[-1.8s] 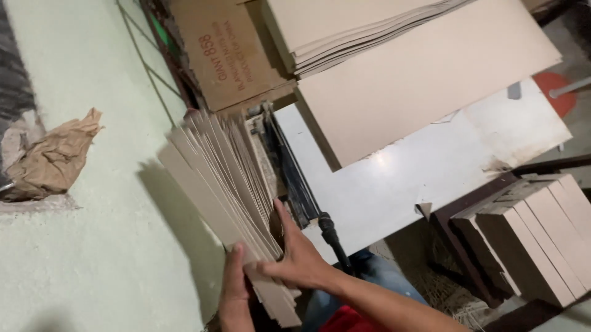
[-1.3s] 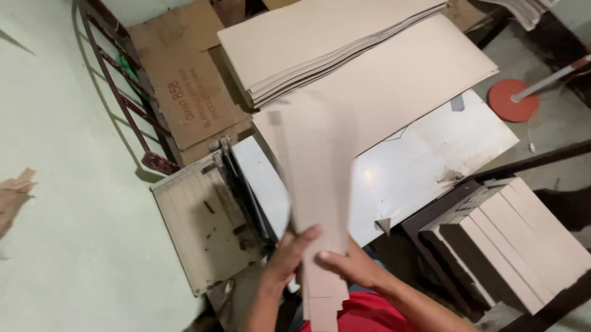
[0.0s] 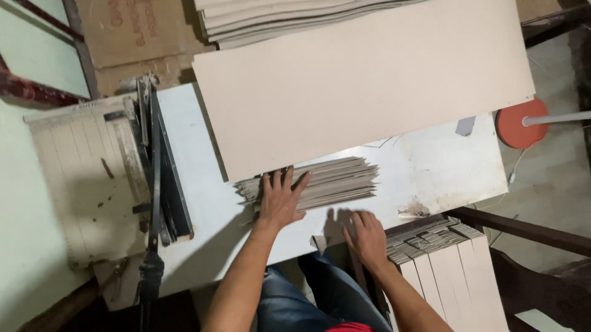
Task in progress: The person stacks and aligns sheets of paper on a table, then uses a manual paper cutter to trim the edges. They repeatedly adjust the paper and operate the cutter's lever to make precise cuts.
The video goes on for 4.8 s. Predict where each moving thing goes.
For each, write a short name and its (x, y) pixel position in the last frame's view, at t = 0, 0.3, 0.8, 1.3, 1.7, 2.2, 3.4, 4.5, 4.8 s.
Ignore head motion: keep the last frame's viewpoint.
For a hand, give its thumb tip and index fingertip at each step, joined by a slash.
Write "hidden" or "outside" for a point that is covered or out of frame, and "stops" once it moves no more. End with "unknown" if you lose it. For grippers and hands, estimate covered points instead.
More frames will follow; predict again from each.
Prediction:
bundle of cardboard strips: (309, 185) (310, 188) (311, 188) (314, 189) (313, 187) (314, 190) (362, 225) (342, 242) (323, 210)
left hand: (303, 214)/(309, 174) (307, 219)/(314, 184) (308, 212)/(314, 186) (309, 213)/(319, 195) (304, 217)/(316, 184) (310, 221)/(316, 188) (343, 270)/(328, 204) (331, 240)/(327, 203) (320, 232)/(326, 190)
right hand: (344, 228)/(349, 217) (322, 210)/(335, 186) (339, 207)/(337, 190) (347, 212)/(346, 196) (344, 200)/(348, 193) (328, 213)/(329, 178) (353, 260)/(352, 253) (319, 277)/(348, 213) (371, 222)/(393, 184)

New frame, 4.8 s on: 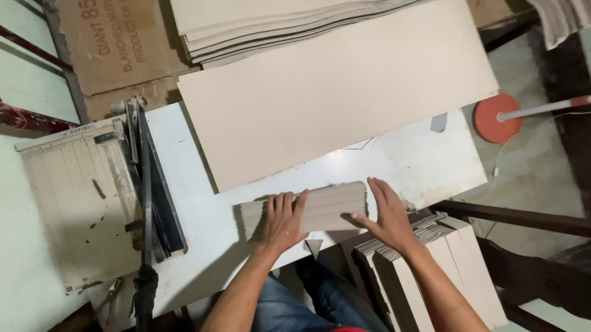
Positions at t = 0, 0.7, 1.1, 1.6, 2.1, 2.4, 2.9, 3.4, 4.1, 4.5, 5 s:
bundle of cardboard strips: (305, 210) (301, 203) (300, 201) (298, 202) (304, 206) (331, 222) (320, 220) (311, 207) (315, 213) (386, 296) outside
left hand: (305, 233)/(306, 191) (301, 229)/(301, 188) (311, 222)/(308, 185) (296, 222)/(289, 187) (317, 227)/(321, 184) (339, 238)/(320, 201) (326, 231)/(307, 191) (306, 227)/(306, 190) (310, 227)/(309, 196) (366, 290)/(394, 279) outside
right hand: (351, 216)/(368, 178) (328, 223)/(322, 180) (324, 219)/(323, 176) (292, 220)/(299, 184) (347, 222)/(336, 184) (350, 264)/(333, 241) (325, 255)/(316, 200) (355, 225)/(357, 183) (339, 229)/(339, 189) (439, 300)/(421, 276) outside

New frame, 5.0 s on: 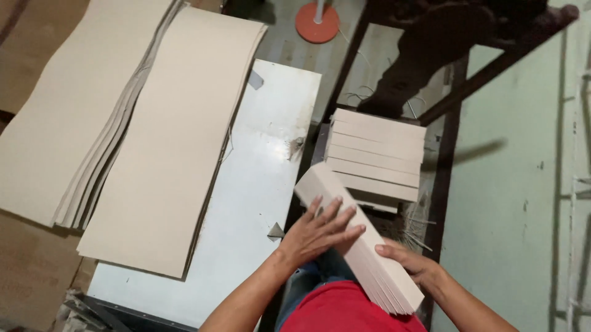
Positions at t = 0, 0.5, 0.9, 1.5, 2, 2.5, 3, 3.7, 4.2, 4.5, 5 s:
bundle of cardboard strips: (358, 238) (404, 208) (425, 173) (437, 151) (436, 149) (452, 140) (444, 145) (436, 150) (427, 160) (428, 159) (438, 153)
left hand: (337, 227)/(363, 226) (411, 203)/(374, 185) (440, 163)/(404, 161) (453, 142)/(419, 144) (451, 139)/(419, 143) (466, 125)/(435, 131) (460, 129)/(432, 133) (437, 166)/(415, 170) (435, 172)/(413, 176) (440, 171)/(415, 172) (431, 163)/(409, 166)
right hand: (378, 248)/(361, 238) (405, 225)/(398, 210) (421, 187)/(422, 176) (434, 163)/(436, 164) (442, 149)/(438, 156) (466, 122)/(445, 130) (456, 115)/(434, 132) (453, 145)/(431, 164) (425, 171)/(411, 185) (425, 174)/(412, 185) (451, 173)/(441, 174)

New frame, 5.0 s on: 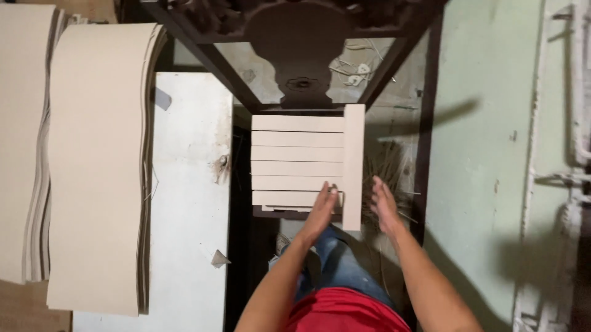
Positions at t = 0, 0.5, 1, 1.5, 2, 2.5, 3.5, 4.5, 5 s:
large beige cardboard sheet: (100, 171) (100, 171) (100, 171) (100, 171) (100, 171) (100, 171) (109, 167) (128, 176) (148, 215)
left hand: (337, 188)/(327, 183) (355, 192)/(342, 188) (352, 196)/(338, 188) (326, 214)/(317, 198) outside/(189, 328) outside (121, 312)/(127, 313) outside outside
right hand: (380, 181)/(375, 178) (347, 219)/(362, 205) (345, 216)/(361, 208) (368, 229)/(372, 209) outside unknown

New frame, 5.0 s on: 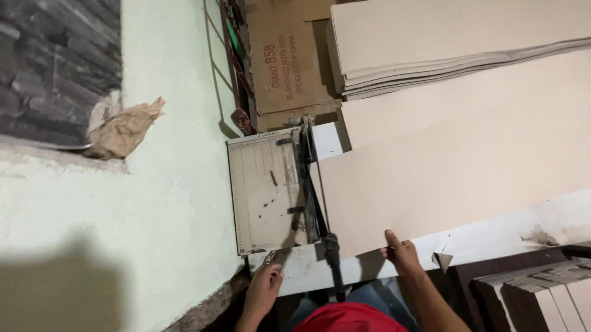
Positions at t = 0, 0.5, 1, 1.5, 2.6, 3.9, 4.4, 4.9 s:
large beige cardboard sheet: (471, 175) (460, 172) (449, 156) (443, 150) (451, 152) (435, 137) (435, 130) (453, 148)
single cardboard strip: hidden hidden hidden hidden (296, 190) (268, 180) stops
left hand: (283, 269)/(283, 264) (295, 249)/(294, 243) (319, 205)/(311, 176) (305, 210)/(309, 175) (305, 245)/(303, 236) (315, 208)/(312, 171) (320, 205)/(323, 202) (283, 224)/(287, 219)
right hand: (388, 228)/(386, 241) (367, 224)/(361, 234) (361, 206)/(358, 218) (316, 257)/(338, 226) (386, 208)/(394, 215) (323, 262)/(336, 232) (332, 228)/(342, 214) (400, 205)/(400, 216)

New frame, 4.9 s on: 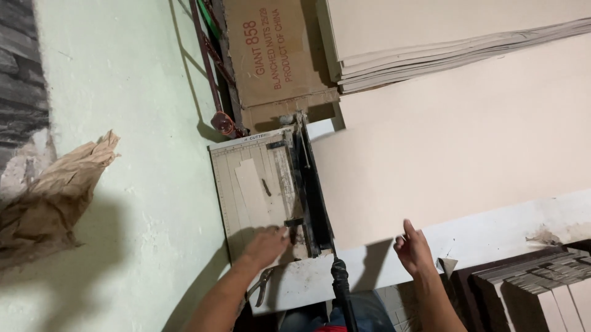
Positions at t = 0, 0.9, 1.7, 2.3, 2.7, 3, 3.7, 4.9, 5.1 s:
large beige cardboard sheet: (471, 166) (462, 157) (469, 164) (457, 170) (449, 158) (446, 157) (447, 164) (455, 180) (448, 171)
single cardboard strip: hidden hidden (309, 205) (249, 206) stops
single cardboard strip: hidden hidden hidden hidden hidden hidden (311, 205) (254, 197) (254, 197)
left hand: (279, 248)/(284, 242) (316, 231)/(309, 188) (316, 249)/(315, 251) (306, 226)/(306, 205) (319, 226)/(308, 186) (320, 227)/(309, 186) (321, 242)/(321, 244) (286, 240)/(288, 232) (303, 231)/(300, 207)
right hand: (406, 220)/(405, 231) (322, 294)/(339, 251) (386, 232)/(387, 238) (385, 228)/(387, 235) (358, 240)/(361, 239) (329, 288)/(340, 254) (345, 221)/(342, 214) (390, 241)/(386, 244) (380, 232)/(376, 236)

